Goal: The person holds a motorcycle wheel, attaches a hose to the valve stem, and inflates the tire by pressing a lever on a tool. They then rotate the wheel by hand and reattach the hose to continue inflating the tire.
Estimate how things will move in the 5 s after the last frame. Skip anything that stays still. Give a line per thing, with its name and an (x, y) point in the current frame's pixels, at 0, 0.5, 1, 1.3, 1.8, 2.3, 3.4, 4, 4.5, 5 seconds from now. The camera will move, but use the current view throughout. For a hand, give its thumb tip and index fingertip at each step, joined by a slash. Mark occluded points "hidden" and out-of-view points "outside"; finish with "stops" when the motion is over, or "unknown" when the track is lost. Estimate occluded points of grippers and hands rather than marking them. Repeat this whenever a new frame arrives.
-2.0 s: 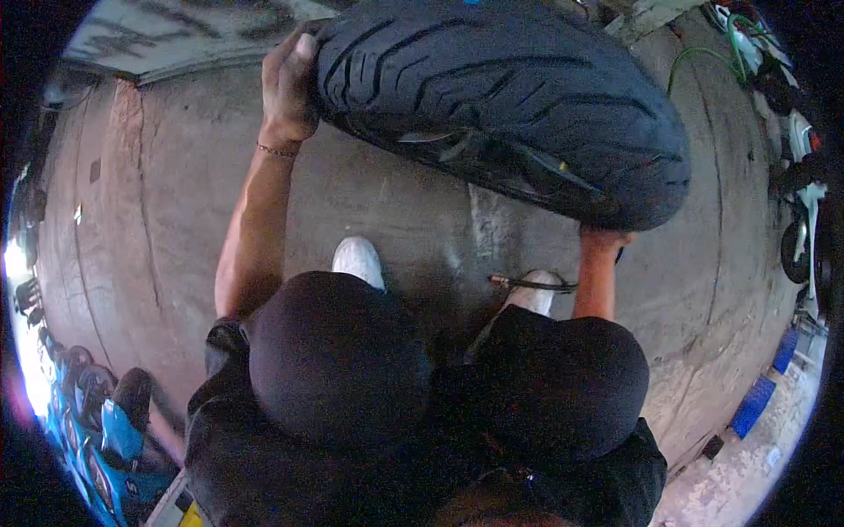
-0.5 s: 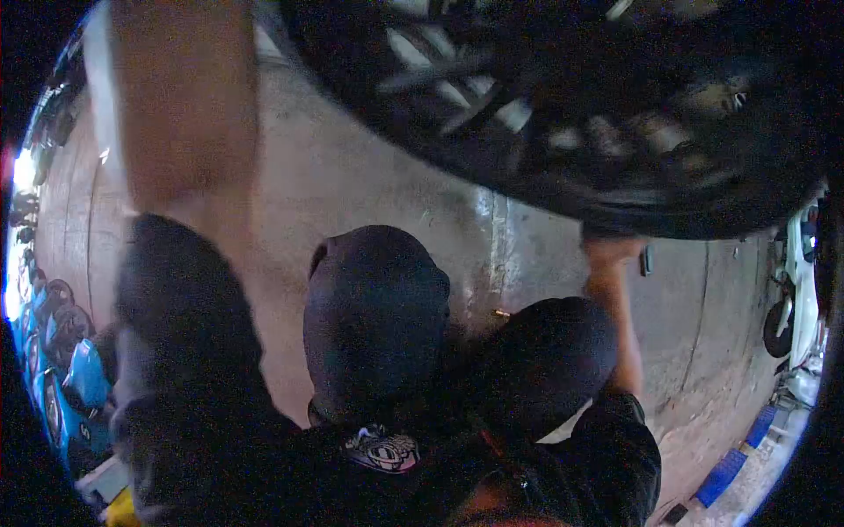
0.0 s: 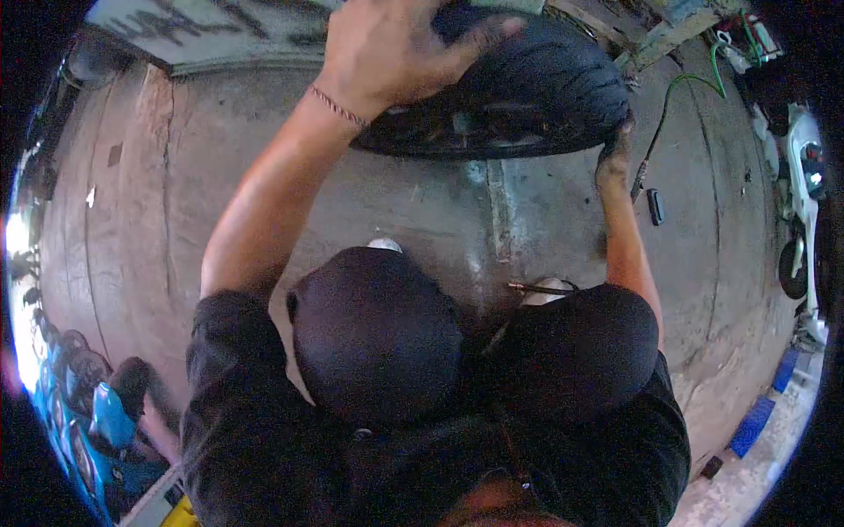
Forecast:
black motorcycle wheel with tire: (488, 92) (472, 93) outside (511, 81) outside (528, 79) (514, 109) (496, 118) stops
tire inflator with gauge and hose: (640, 182) (640, 182) (640, 182) (640, 182) (640, 182) (640, 182) (640, 182) (638, 197) (651, 180) (650, 161)
left hand: (527, 18)/outside (266, 77)/(299, 54) outside (304, 6)/(327, 5) unknown
right hand: (634, 124)/(614, 98) (613, 140)/(626, 118) unknown

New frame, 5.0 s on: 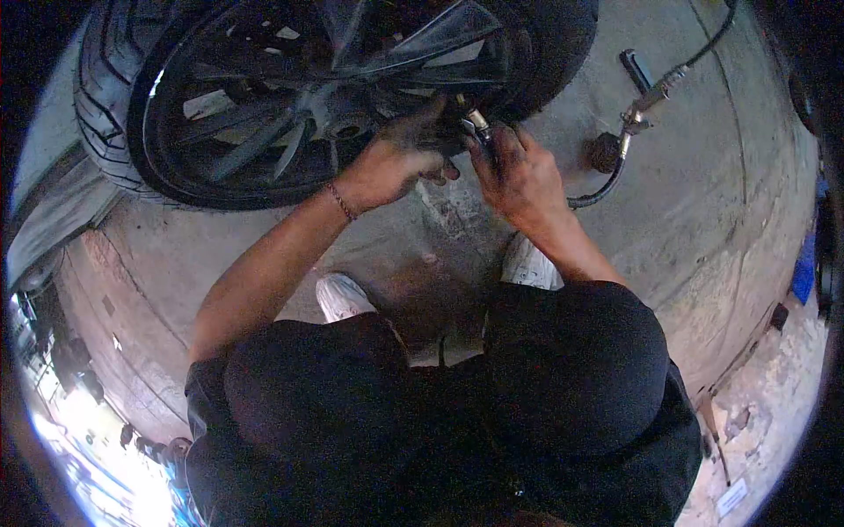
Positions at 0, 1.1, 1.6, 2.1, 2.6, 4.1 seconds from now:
tire inflator with gauge and hose: (644, 108) (543, 88) (638, 95) (651, 119) (717, 197) (745, 237)
left hand: (440, 157)/(449, 100) (445, 141)/(465, 126) (453, 124)/(479, 125) (468, 123)/(493, 123) (494, 110)/(511, 115) (483, 126)/(474, 110)
right hand: (478, 147)/(493, 122) (466, 148)/(481, 138) (496, 149)/(504, 125) (500, 157)/(514, 123) (599, 105)/(618, 67) (651, 155)/(652, 156)

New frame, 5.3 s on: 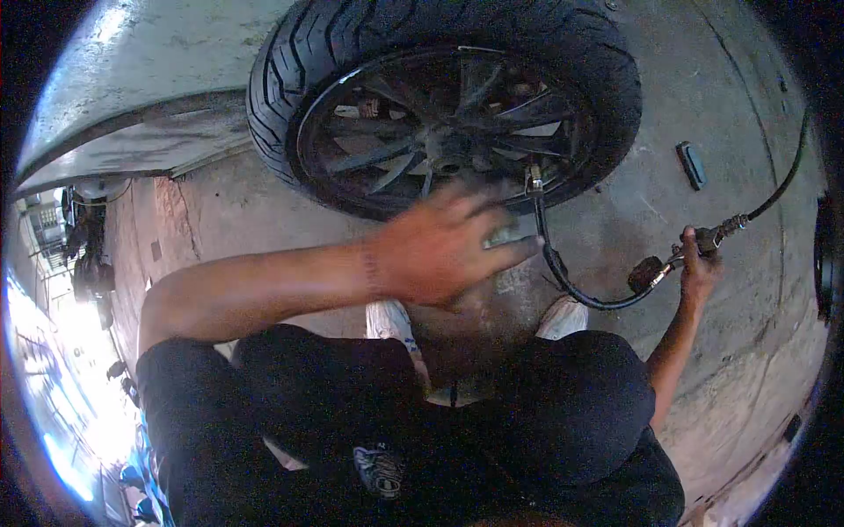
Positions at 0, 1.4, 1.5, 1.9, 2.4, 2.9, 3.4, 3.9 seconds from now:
left hand: (491, 260)/(521, 219) (361, 89)/(281, 21) (358, 86)/(271, 27) (320, 94)/(263, 30) (354, 86)/(267, 35) (356, 89)/(256, 57) (340, 79)/(232, 65) (317, 47)/(256, 49)

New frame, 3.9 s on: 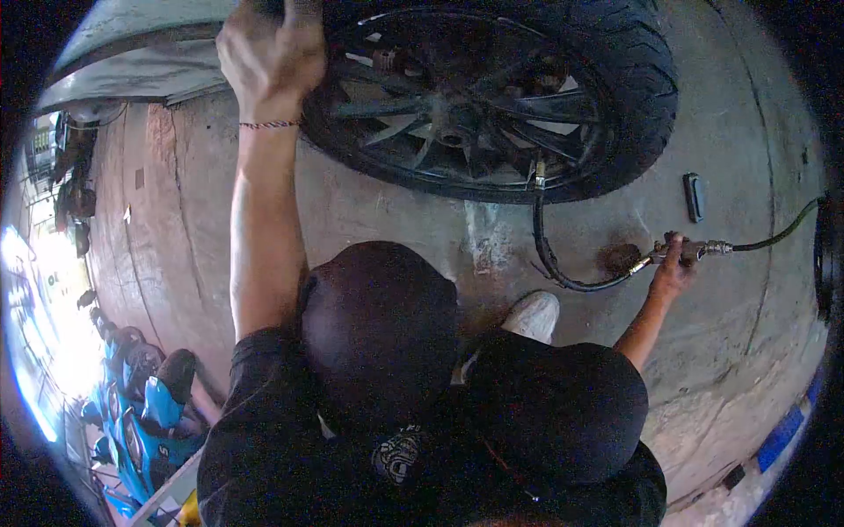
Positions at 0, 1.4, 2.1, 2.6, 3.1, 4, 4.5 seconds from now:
black motorcycle wheel with tire: (468, 90) (473, 135) (487, 105) (484, 83) (485, 95) (446, 78) (446, 78)
tire inflator with gauge and hose: (675, 252) (674, 252) (672, 259) (669, 259) (669, 255) (604, 207) (336, 212)
left hand: outside (332, 93)/(371, 58) outside (411, 25)/outside (427, 35)/outside (423, 206)/(428, 117) (286, 222)/(324, 191)
right hand: (679, 233)/(677, 235) (679, 234)/(676, 236) (677, 240)/(677, 243) (673, 239)/(671, 244) (665, 239)/(673, 239) (525, 246)/(621, 161) (314, 268)/(345, 188)

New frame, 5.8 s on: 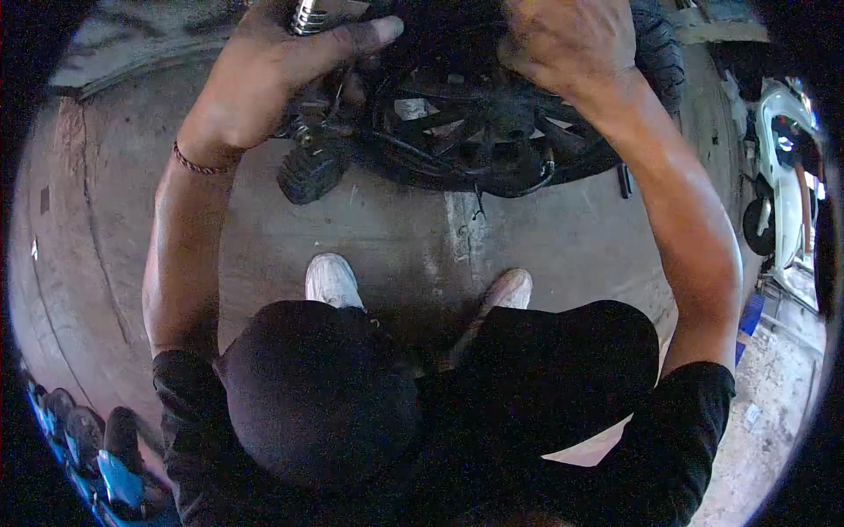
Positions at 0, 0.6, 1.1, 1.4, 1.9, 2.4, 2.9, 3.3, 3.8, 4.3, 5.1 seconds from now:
black motorcycle wheel with tire: (508, 95) (513, 86) (522, 90) (521, 88) (525, 86) (516, 102) (508, 95) (513, 103) (568, 140) (566, 117) (560, 91)
tire inflator with gauge and hose: (320, 59) (329, 66) (371, 78) (361, 77) (369, 90) (337, 116) (351, 66) (331, 56) (363, 165) (310, 102) (407, 155)
left hand: (394, 15)/outside (404, 46)/(382, 29) (443, 80)/(410, 19) (421, 76)/(385, 22) (437, 83)/outside (408, 102)/(371, 44) (419, 59)/(394, 54) (388, 49)/(372, 43) (387, 151)/(392, 139) (387, 92)/(340, 70) (466, 136)/(449, 118)
right hand: (516, 4)/outside (556, 16)/outside (577, 19)/outside (576, 9)/outside (576, 13)/outside (547, 3)/outside (621, 165)/(592, 140) (643, 180)/(623, 141) (719, 161)/(734, 135) (680, 103)/(729, 63) (604, 55)/(697, 20)

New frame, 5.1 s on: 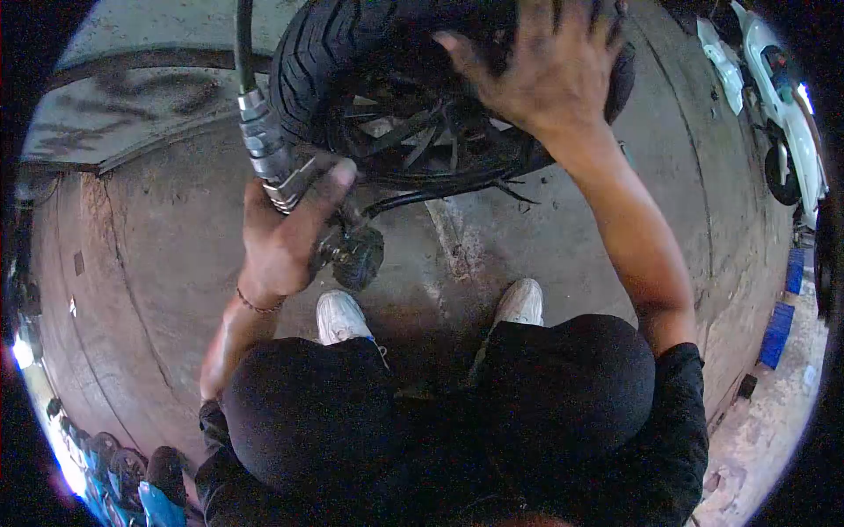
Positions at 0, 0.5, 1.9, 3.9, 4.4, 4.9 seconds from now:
tire inflator with gauge and hose: (301, 195) (297, 206) (340, 194) (480, 132) (483, 130) (458, 176)
left hand: (342, 166)/(335, 154) (333, 179)/(330, 183) (390, 201)/(394, 154) (520, 113)/(523, 120) (525, 106)/(529, 112) (503, 191)/(505, 153)
right hand: (465, 34)/outside (512, 115)/(573, 64) (503, 82)/(520, 77) (469, 210)/(460, 207) (407, 210)/(400, 191) (414, 216)/(408, 203)

